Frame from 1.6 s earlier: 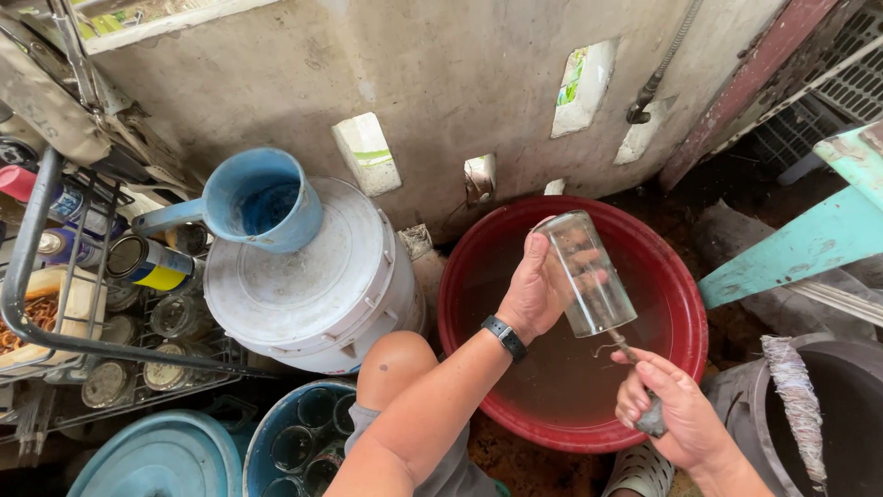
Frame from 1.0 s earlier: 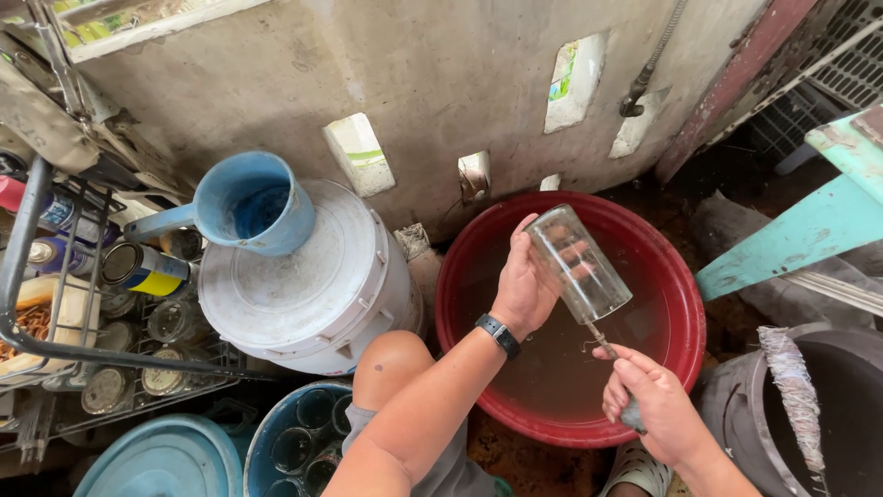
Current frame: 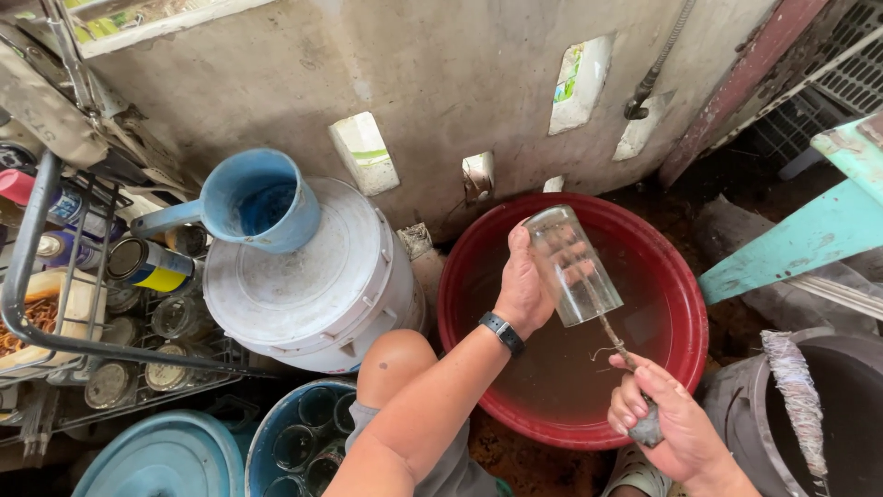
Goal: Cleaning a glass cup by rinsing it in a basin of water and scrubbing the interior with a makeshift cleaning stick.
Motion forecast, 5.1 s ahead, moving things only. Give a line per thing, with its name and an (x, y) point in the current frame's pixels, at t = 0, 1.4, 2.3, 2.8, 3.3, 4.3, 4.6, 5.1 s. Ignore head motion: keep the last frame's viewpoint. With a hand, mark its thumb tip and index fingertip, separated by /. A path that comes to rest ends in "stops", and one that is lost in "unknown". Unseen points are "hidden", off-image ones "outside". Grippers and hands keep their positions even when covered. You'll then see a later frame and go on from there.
clear glass cup: (573, 266) (585, 270) (582, 266) (573, 265) (548, 255) (549, 259) (564, 260) (563, 264)
thin metal rod with grey handle: (620, 348) (617, 346) (605, 351) (602, 344) (612, 353) (611, 352) (626, 346) (624, 346)
left hand: (522, 226)/(540, 226) (540, 230)/(561, 229) (535, 227)/(546, 222) (534, 225)/(553, 221) (511, 216)/(532, 211) (504, 219)/(535, 217) (516, 229)/(552, 221) (521, 225)/(549, 220)
right hand: (636, 369)/(611, 361) (625, 368)/(625, 347) (620, 367)/(601, 352) (622, 369)/(610, 371) (644, 384)/(615, 379) (641, 378)/(610, 374) (651, 371)/(625, 363) (645, 367)/(614, 358)

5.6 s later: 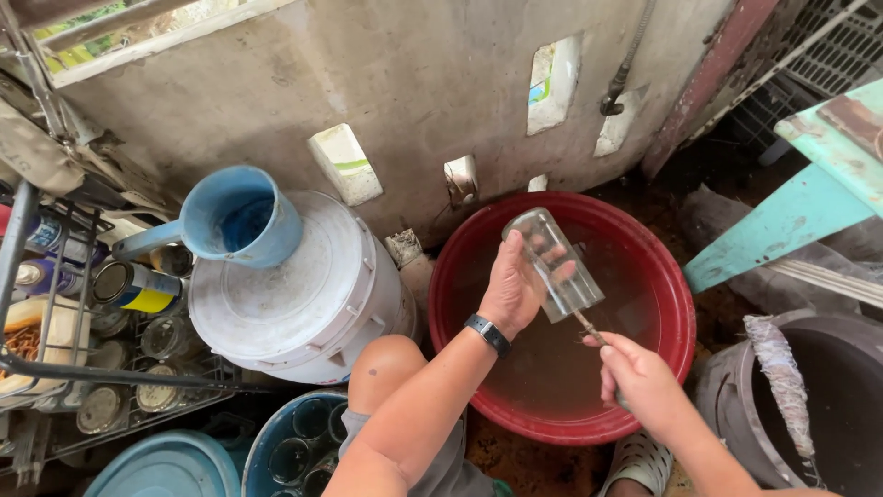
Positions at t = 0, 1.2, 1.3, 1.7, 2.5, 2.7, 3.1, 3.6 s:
clear glass cup: (553, 265) (562, 269) (563, 266) (552, 264) (526, 247) (499, 242) (506, 251) (530, 265)
thin metal rod with grey handle: (593, 334) (603, 333) (608, 332) (592, 338) (584, 334) (623, 343) outside outside
left hand: (517, 230)/(531, 226) (517, 231)/(544, 227) (519, 232)/(547, 225) (514, 229)/(532, 229) (491, 220)/(501, 221) (471, 212)/(477, 218) (473, 225)/(489, 222) (513, 237)/(505, 235)
right hand: (611, 349)/(583, 344) (625, 353)/(600, 345) (633, 352)/(608, 345) (615, 364)/(596, 350) (627, 379)/(602, 372) (701, 411)/(680, 408) outside outside

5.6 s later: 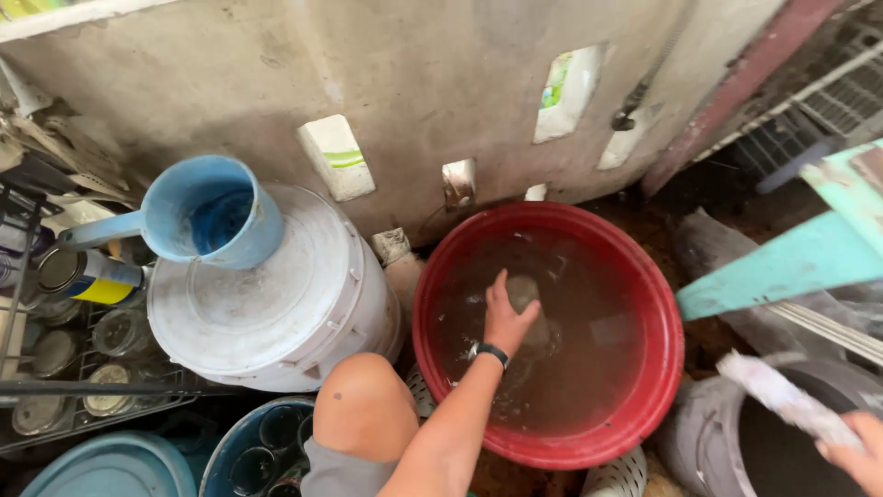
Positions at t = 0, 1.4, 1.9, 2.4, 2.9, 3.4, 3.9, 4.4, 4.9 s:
clear glass cup: (526, 306) (563, 284) (585, 298) (589, 318) (593, 314) (591, 328) (594, 318) (592, 319) (595, 332)
cloth-wrapped cleaning stick: (793, 402) (702, 302) (668, 333) (675, 338) (631, 353) (675, 347) (638, 350) (643, 347) (679, 342)
left hand: (536, 303)/(504, 270) (556, 260)/(536, 250) (591, 332)/(588, 267) (594, 356)/(597, 286) (590, 358)/(598, 290) (594, 366)/(601, 298) (591, 363)/(600, 300) (591, 359)/(601, 297) (591, 368)/(602, 301)
right hand: (818, 446)/(828, 430) (697, 335)/(698, 305) (684, 363)/(684, 326) (705, 364)/(699, 331) (652, 370)/(648, 336) (707, 368)/(694, 337) (665, 372)/(653, 336) (668, 370)/(660, 332) (709, 367)/(700, 334)

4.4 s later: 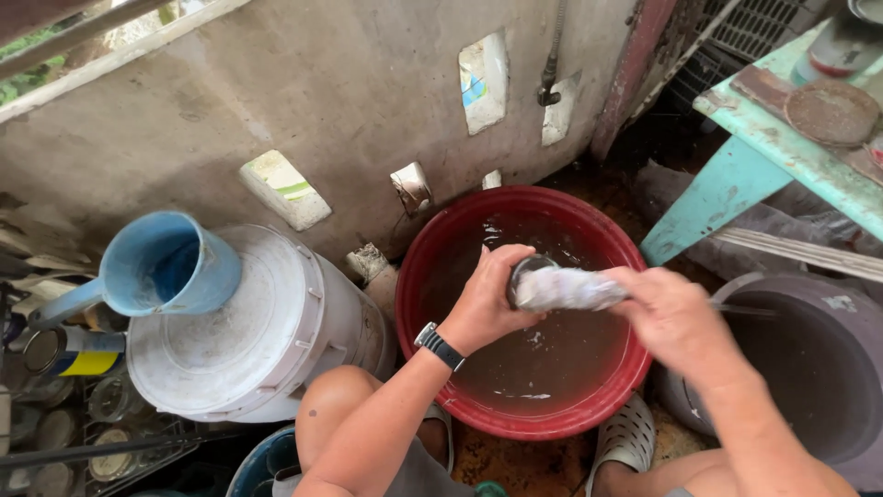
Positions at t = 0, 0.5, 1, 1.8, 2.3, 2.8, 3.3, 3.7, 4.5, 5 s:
clear glass cup: (533, 277) (541, 290) (523, 269) (537, 317) (535, 313) (506, 273) (521, 292) (532, 307) (511, 283) (523, 289)
cloth-wrapped cleaning stick: (574, 290) (606, 278) (629, 266) (555, 283) (577, 260) (529, 328) (572, 263) (575, 252) (560, 285) (546, 286)
left hand: (542, 315)/(533, 255) (545, 324)/(540, 259) (539, 296)/(515, 234) (509, 259)/(517, 250) (513, 261)/(529, 255) (476, 236)/(515, 248) (494, 248)/(512, 251) (505, 256)/(527, 256) (469, 239)/(506, 238) (502, 249)/(510, 250)
right hand: (616, 309)/(600, 276) (651, 297)/(637, 269) (670, 292)/(669, 263) (574, 296)/(572, 271) (597, 279)/(597, 257) (565, 334)/(549, 308) (596, 282)/(594, 258) (598, 275)/(598, 254) (578, 309)/(577, 284) (558, 304)/(558, 278)

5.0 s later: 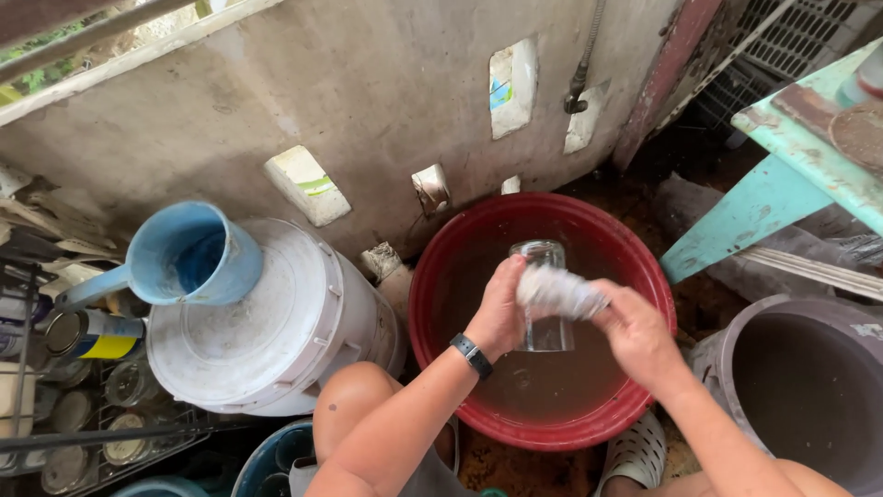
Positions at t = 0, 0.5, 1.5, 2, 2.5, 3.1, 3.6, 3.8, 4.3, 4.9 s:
clear glass cup: (541, 295) (547, 307) (533, 287) (542, 292) (539, 280) (533, 274) (534, 281) (536, 279) (549, 309) (538, 288)
cloth-wrapped cleaning stick: (566, 294) (583, 265) (595, 281) (565, 285) (550, 318) (567, 322) (585, 284) (555, 327) (584, 261) (530, 343)
left hand: (522, 255)/(529, 255) (522, 261)/(533, 267) (504, 246)/(529, 244) (516, 251)/(534, 248) (507, 249)/(531, 247) (505, 242)/(529, 240) (496, 243)/(523, 236) (503, 252)/(528, 247) (531, 264)/(550, 268) (512, 252)/(536, 254)
right hand: (577, 313)/(579, 287) (606, 288)/(602, 266) (621, 304)/(615, 280) (570, 304)/(572, 279) (566, 329)/(569, 299) (578, 336)/(579, 305) (601, 306)/(602, 279) (578, 335)/(574, 306) (599, 285)/(602, 263) (560, 352)/(558, 320)

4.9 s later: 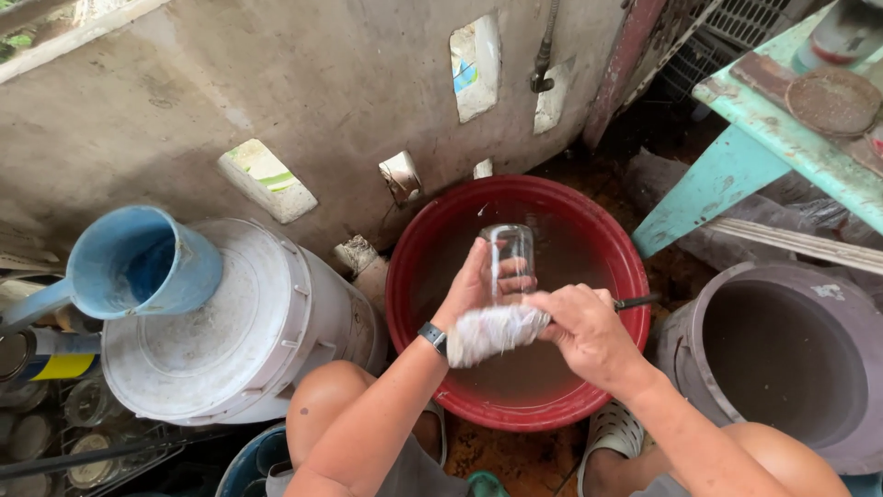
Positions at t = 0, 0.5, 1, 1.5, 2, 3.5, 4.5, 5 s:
clear glass cup: (509, 273) (498, 261) (512, 279) (517, 289) (520, 293) (523, 288) (504, 266) (509, 273)
cloth-wrapped cleaning stick: (502, 330) (545, 299) (554, 270) (515, 300) (569, 244) (571, 248) (524, 323) (565, 259)
left hand: (481, 238)/(506, 239) (476, 230)/(499, 223) (486, 237)/(517, 234) (489, 250)/(515, 247) (499, 249)/(522, 247) (490, 244)/(520, 242) (475, 232)/(506, 234) (479, 238)/(502, 232)
right hand: (531, 337)/(528, 305) (564, 312)/(560, 283) (563, 292)/(564, 265) (541, 310)/(540, 281) (592, 265)/(594, 242) (594, 272)/(591, 252) (546, 335)/(543, 302) (587, 285)/(583, 263)

